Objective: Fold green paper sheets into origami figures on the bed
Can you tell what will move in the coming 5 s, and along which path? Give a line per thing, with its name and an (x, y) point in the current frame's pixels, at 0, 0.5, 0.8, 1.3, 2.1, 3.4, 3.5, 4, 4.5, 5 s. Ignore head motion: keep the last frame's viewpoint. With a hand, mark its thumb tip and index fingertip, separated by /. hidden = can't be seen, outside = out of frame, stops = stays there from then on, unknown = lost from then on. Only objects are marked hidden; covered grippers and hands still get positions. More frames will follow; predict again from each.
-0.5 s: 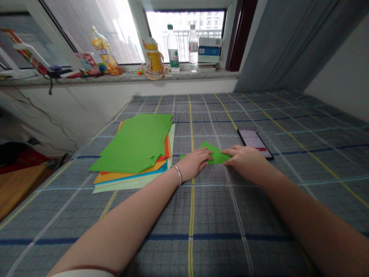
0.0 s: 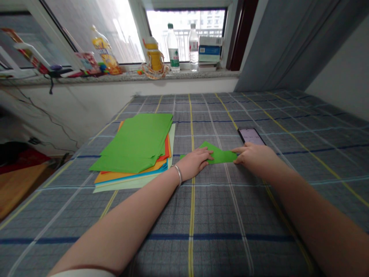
left hand: (208, 163)/(213, 161) (208, 163)/(213, 161) (208, 164)/(211, 164) (206, 165)/(205, 166) (191, 165)/(188, 168) (201, 165)/(199, 160) (205, 164)/(205, 162) (207, 160)/(205, 158) (204, 153)/(202, 154) (197, 148)/(197, 149)
right hand: (241, 160)/(236, 166) (241, 153)/(243, 156) (217, 160)/(216, 161) (217, 160)/(217, 161) (220, 160)/(220, 161) (223, 164)/(219, 161) (221, 163)/(218, 161) (219, 157)/(218, 159) (226, 154)/(223, 155) (234, 149)/(233, 150)

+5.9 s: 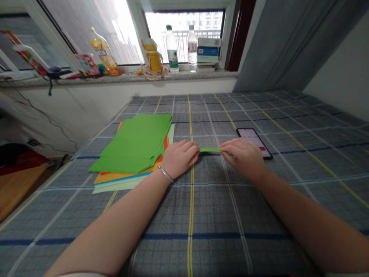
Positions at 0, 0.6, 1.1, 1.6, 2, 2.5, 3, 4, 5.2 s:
folded green paper: (209, 150) (208, 148) (208, 151) (212, 148) (219, 150) (221, 154) (213, 155) (213, 151) (217, 147)
left hand: (198, 153)/(197, 151) (184, 153)/(186, 151) (196, 159)/(192, 152) (196, 159)/(193, 154) (203, 161)/(201, 158) (205, 161)/(203, 159) (197, 158)/(199, 150) (203, 164)/(203, 147) (201, 168)/(206, 160)
right hand: (223, 152)/(222, 152) (227, 152)/(224, 153) (228, 158)/(222, 152) (228, 150)/(223, 135) (235, 144)/(233, 145) (236, 148)/(231, 148) (220, 164)/(220, 152) (222, 158)/(216, 156) (209, 168)/(212, 168)

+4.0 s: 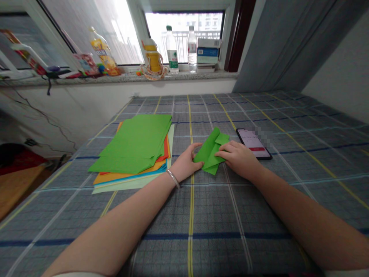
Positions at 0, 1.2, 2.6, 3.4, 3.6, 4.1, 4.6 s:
folded green paper: (213, 151) (217, 148) (218, 146) (216, 144) (215, 144) (215, 150) (216, 150)
left hand: (203, 164)/(203, 147) (201, 168)/(207, 160) (199, 171)/(202, 175) (203, 170)/(209, 172) (202, 171)/(207, 173) (201, 171)/(207, 173) (201, 171)/(205, 175)
right hand: (222, 158)/(216, 156) (209, 168)/(212, 168) (214, 164)/(211, 165) (212, 167)/(209, 161) (211, 167)/(208, 159) (215, 166)/(214, 141) (222, 164)/(219, 140)

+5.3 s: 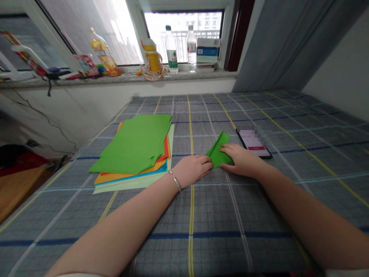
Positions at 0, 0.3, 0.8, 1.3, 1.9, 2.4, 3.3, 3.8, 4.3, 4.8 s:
folded green paper: (219, 152) (220, 148) (219, 149) (210, 144) (216, 155) (211, 156) (211, 156) (212, 161) stops
left hand: (211, 171)/(212, 168) (211, 170)/(219, 164) (207, 165)/(215, 156) (199, 157)/(205, 140) (200, 159)/(203, 155) (196, 158)/(191, 160) (188, 154)/(192, 147) (192, 156)/(196, 148) (189, 156)/(193, 158) (196, 162)/(196, 160)
right hand: (221, 165)/(218, 151) (223, 165)/(217, 158) (228, 159)/(220, 154) (227, 150)/(224, 134) (226, 155)/(220, 154) (227, 154)/(226, 155) (231, 151)/(226, 149) (227, 153)/(221, 152) (226, 154)/(221, 154) (224, 157)/(218, 156)

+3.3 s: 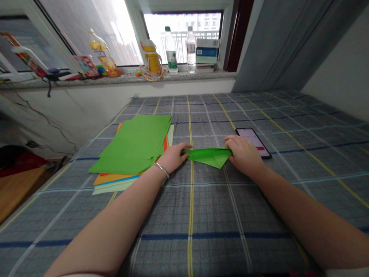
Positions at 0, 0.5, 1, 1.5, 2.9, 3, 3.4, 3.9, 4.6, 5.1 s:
folded green paper: (210, 156) (211, 161) (211, 162) (212, 162) (207, 138) (206, 136) (207, 145) (209, 140) (195, 151) (196, 153)
left hand: (188, 155)/(192, 148) (191, 156)/(195, 149) (188, 157)/(192, 159) (195, 162)/(195, 161) (187, 155)/(186, 157) (189, 155)/(189, 150) (206, 162)/(204, 144) (210, 164)/(210, 158) (213, 170)/(220, 163) (208, 167)/(215, 166)
right hand: (230, 151)/(225, 149) (226, 153)/(220, 152) (225, 154)/(220, 155) (224, 157)/(217, 156) (230, 139)/(233, 136) (228, 142)/(234, 133) (213, 159)/(215, 153) (209, 161)/(209, 162) (213, 157)/(211, 160) (217, 161)/(214, 158)

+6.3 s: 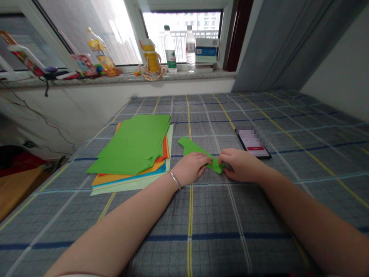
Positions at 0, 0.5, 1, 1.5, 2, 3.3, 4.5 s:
left hand: (205, 167)/(213, 165) (206, 167)/(209, 169) (205, 167)/(211, 166) (208, 170)/(215, 168) (209, 172)/(215, 168) (205, 171)/(215, 169) (212, 173)/(217, 168)
right hand: (227, 169)/(221, 166) (215, 165)/(217, 164) (215, 165)/(218, 163) (219, 159)/(217, 159) (219, 163)/(215, 155) (223, 164)/(215, 145) (226, 163)/(217, 146)

